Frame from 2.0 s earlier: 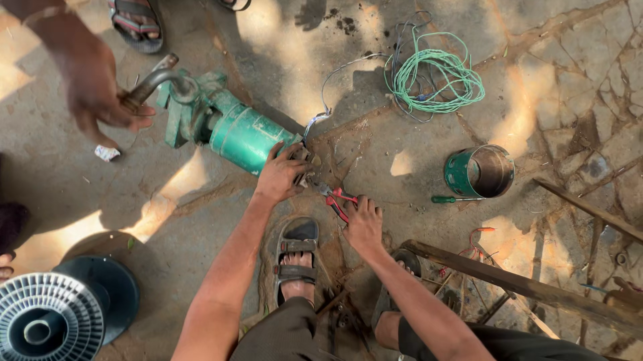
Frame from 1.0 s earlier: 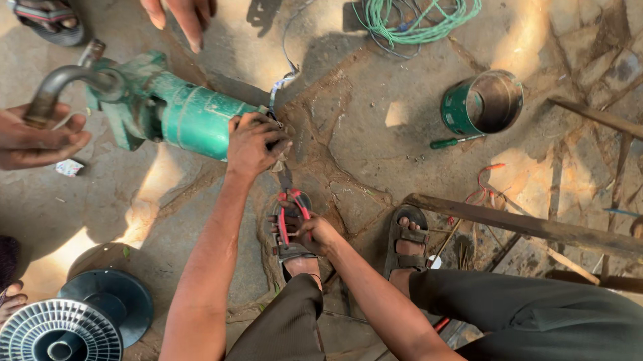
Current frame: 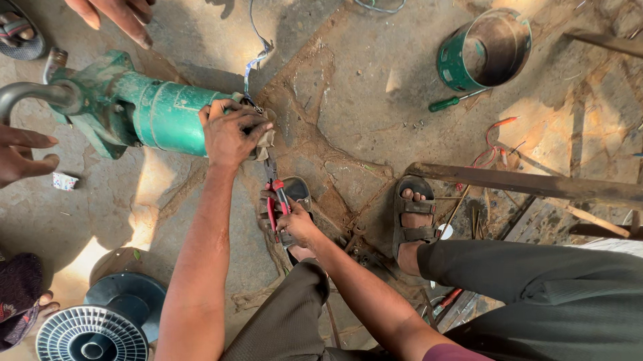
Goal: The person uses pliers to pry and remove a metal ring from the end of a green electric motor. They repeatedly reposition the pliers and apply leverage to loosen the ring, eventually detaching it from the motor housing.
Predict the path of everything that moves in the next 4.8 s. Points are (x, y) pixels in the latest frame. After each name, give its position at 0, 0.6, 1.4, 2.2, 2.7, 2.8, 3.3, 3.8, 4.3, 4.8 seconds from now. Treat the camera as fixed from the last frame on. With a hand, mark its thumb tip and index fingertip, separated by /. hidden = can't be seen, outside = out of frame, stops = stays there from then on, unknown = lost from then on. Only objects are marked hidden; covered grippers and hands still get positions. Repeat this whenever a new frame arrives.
red-handled pliers: (274, 188) (278, 183) (273, 182) (298, 207) (270, 184) (270, 185) (261, 189) (256, 187) (261, 192) (262, 224)
left hand: (274, 125)/(262, 118) (280, 128)/(271, 119) (277, 121)/(266, 111) (271, 119)/(262, 110) (269, 117)/(258, 109) (269, 118)/(258, 110) (253, 118)/(245, 113) (248, 118)/(239, 113) stops
right hand: (275, 224)/(266, 188) (274, 211)/(259, 198) (267, 216)/(257, 200) (286, 233)/(293, 219) (270, 223)/(258, 192) (270, 222)/(259, 194) (259, 224)/(254, 210) (261, 230)/(257, 214) (265, 236)/(261, 219) (271, 266)/(261, 250)

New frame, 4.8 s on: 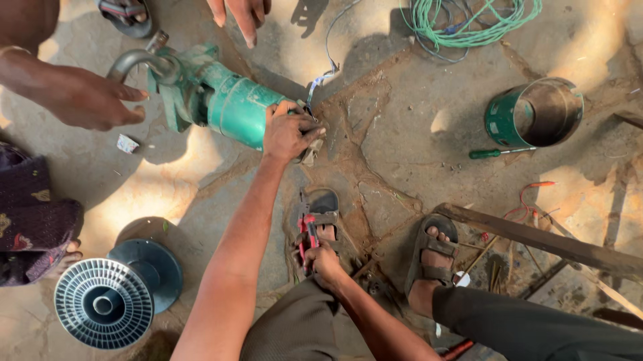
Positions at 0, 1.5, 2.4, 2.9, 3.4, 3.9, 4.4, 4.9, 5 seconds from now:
red-handled pliers: (306, 222) (310, 191) (316, 186) (314, 188) (314, 189) (319, 194) (339, 208) (346, 147) (342, 143)
left hand: (327, 130)/(319, 125) (332, 133)/(324, 121) (335, 135)/(326, 124) (330, 133)/(320, 126) (331, 134)/(321, 128) (330, 134)/(321, 127) (335, 137)/(326, 126) stops
right hand: (307, 261)/(300, 245) (311, 216)/(314, 206) (318, 224)/(313, 204) (312, 225)/(309, 215) (318, 222)/(318, 213) (319, 224)/(317, 222) (337, 237)/(335, 230) (319, 154)/(323, 157) (317, 152)/(321, 158)

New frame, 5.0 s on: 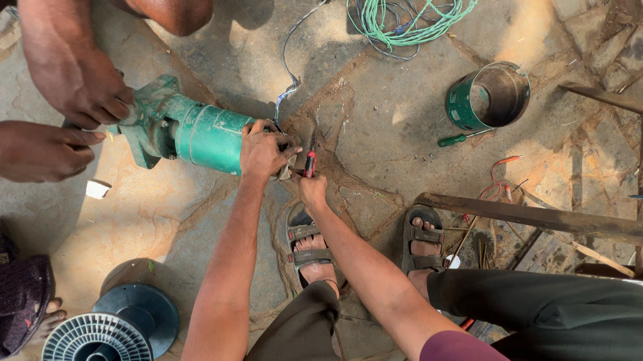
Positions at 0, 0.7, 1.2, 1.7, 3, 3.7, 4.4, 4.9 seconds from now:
red-handled pliers: (311, 155) (347, 181) (433, 154) (389, 201) stops
left hand: (306, 150)/(297, 138) (302, 153)/(291, 140) (303, 149)/(293, 138) (308, 149)/(297, 139) (314, 144)/(303, 134) (315, 145)/(304, 136) (318, 143)/(306, 133) (288, 122)/(284, 116)
right hand: (288, 170)/(293, 175) (331, 188)/(330, 189) (418, 155)/(426, 160) (381, 210)/(397, 207) (443, 141)/(450, 128) (437, 148)/(438, 142) (432, 116)/(437, 110) (320, 156)/(326, 128)

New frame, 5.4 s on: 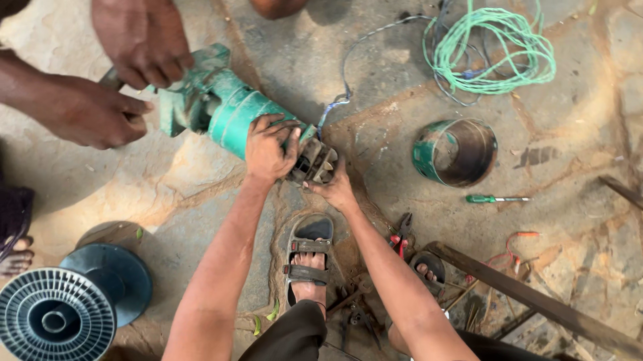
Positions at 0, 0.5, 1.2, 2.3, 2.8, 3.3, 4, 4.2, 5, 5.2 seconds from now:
right hand: (297, 180)/(332, 141) (299, 178)/(333, 142) (292, 190)/(315, 160) outside outside outside unknown

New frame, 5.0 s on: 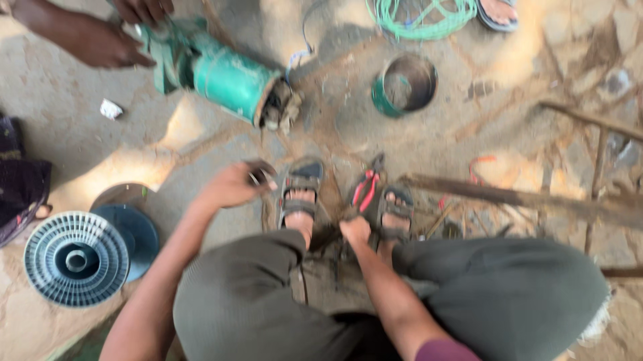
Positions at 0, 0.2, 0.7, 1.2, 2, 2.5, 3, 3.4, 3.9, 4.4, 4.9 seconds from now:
red-handled pliers: (371, 179) (371, 179) (371, 179) (376, 175) (363, 117) (293, 82) (306, 86) (293, 84) (291, 98) (316, 151) (269, 143)
rusty open-ended wrench: (337, 226) (325, 212) (268, 79) (302, 69) (301, 85) (302, 82) (295, 83) (283, 88) (268, 89) hidden hidden
left hand: (274, 189)/(272, 176) (292, 201)/(291, 189) (269, 61)/(272, 66) (290, 63)/(287, 44) (294, 74)/(289, 68) (285, 82)/(280, 74) (283, 79)/(272, 79) (282, 76)/(272, 77) (276, 72)/(264, 71) (268, 106)/(257, 93) (269, 107)/(256, 70)
right hand: (337, 218)/(349, 223) (339, 195)/(348, 195) (326, 156)/(336, 152) (350, 190)/(377, 182) (344, 143)/(346, 126) (281, 115)/(269, 96) (279, 121)/(274, 106) (263, 122)/(259, 106) (270, 134)/(266, 119) (292, 180)/(289, 163) (249, 173)/(245, 165)

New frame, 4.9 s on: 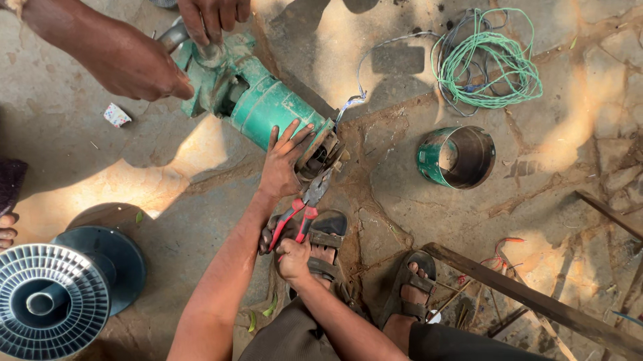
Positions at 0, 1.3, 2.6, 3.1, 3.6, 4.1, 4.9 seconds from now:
red-handled pliers: (304, 207) (338, 201) (383, 232) (373, 229) (343, 226) (307, 209) (363, 255)
left hand: (317, 175)/(314, 134) (320, 172)/(314, 137) (308, 186)/(302, 188) (312, 202)/(312, 190) (312, 189)/(294, 139) (312, 191)/(316, 136) (317, 182)/(316, 137)
right hand: (281, 246)/(277, 235) (307, 241)/(310, 221) (345, 255)/(344, 254) (349, 261)/(346, 260) (327, 260)/(333, 244) (280, 246)/(281, 225) (305, 257)/(313, 235)

